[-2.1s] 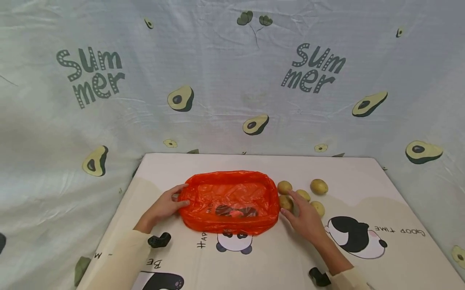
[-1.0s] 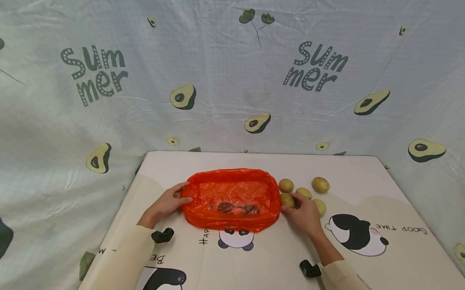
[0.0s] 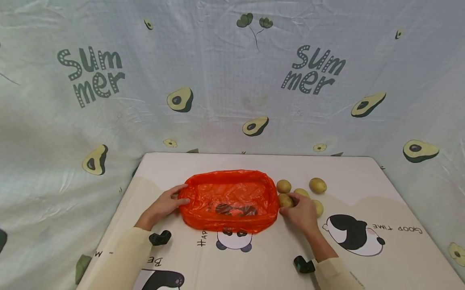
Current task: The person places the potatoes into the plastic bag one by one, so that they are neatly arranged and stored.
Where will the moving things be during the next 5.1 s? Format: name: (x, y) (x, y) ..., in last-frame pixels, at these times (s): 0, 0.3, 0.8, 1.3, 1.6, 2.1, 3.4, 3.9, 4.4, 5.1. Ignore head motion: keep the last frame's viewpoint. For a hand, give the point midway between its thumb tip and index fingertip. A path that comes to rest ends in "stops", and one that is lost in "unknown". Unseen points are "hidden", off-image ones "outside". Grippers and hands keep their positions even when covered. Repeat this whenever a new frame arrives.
yellow-brown potato: (286, 201) (287, 202) (286, 202) (286, 201) (284, 200) (280, 200) (267, 198) (262, 196) (257, 194) (254, 193)
right hand: (281, 201) (284, 202) (284, 201) (283, 200) (281, 201) (277, 201) (265, 198) (260, 196) (254, 195) (252, 193)

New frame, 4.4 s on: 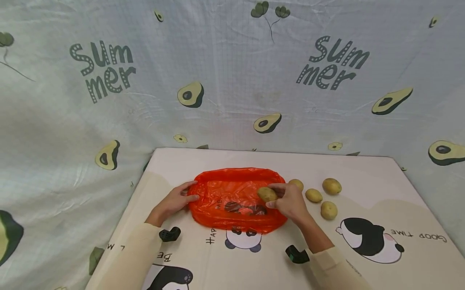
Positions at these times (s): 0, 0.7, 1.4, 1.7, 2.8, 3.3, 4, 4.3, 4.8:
yellow-brown potato: (267, 194) (265, 193) (260, 192) (257, 191) (250, 189) (247, 189) (242, 188) (240, 186) (237, 186)
right hand: (265, 195) (262, 193) (257, 191) (255, 191) (247, 190) (243, 189) (239, 187) (237, 186) (234, 186)

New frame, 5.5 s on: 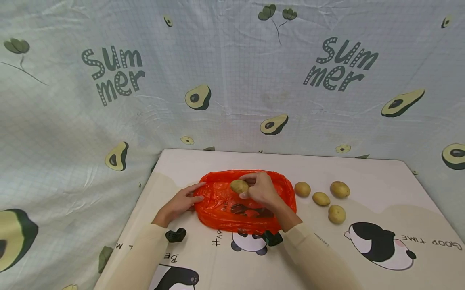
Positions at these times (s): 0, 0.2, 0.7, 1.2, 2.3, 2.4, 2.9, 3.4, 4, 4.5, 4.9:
yellow-brown potato: (240, 187) (239, 187) (235, 187) (231, 187) (227, 185) (226, 185) (223, 184) (223, 184) (222, 183) stops
right hand: (236, 187) (235, 187) (232, 186) (228, 187) (223, 186) (222, 186) (220, 185) (220, 183) (219, 183) stops

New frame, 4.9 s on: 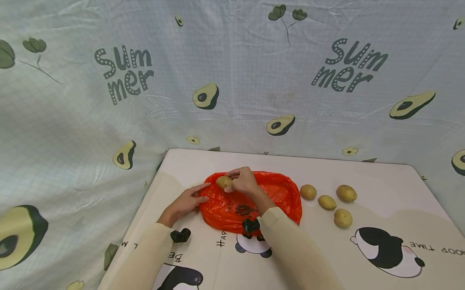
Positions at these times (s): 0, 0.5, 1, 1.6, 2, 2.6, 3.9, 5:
right hand: (221, 182) (222, 182) (222, 183) (222, 183) (223, 183) (223, 183) (226, 183) (236, 179)

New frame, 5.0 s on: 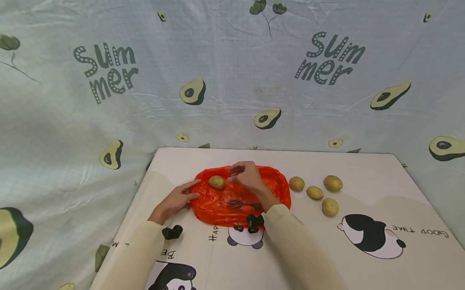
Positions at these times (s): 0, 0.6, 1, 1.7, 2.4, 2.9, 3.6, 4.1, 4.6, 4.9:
right hand: (225, 174) (234, 172) (239, 171) (246, 167) (256, 164) (263, 165) (273, 164) (284, 163) (291, 167) (293, 167)

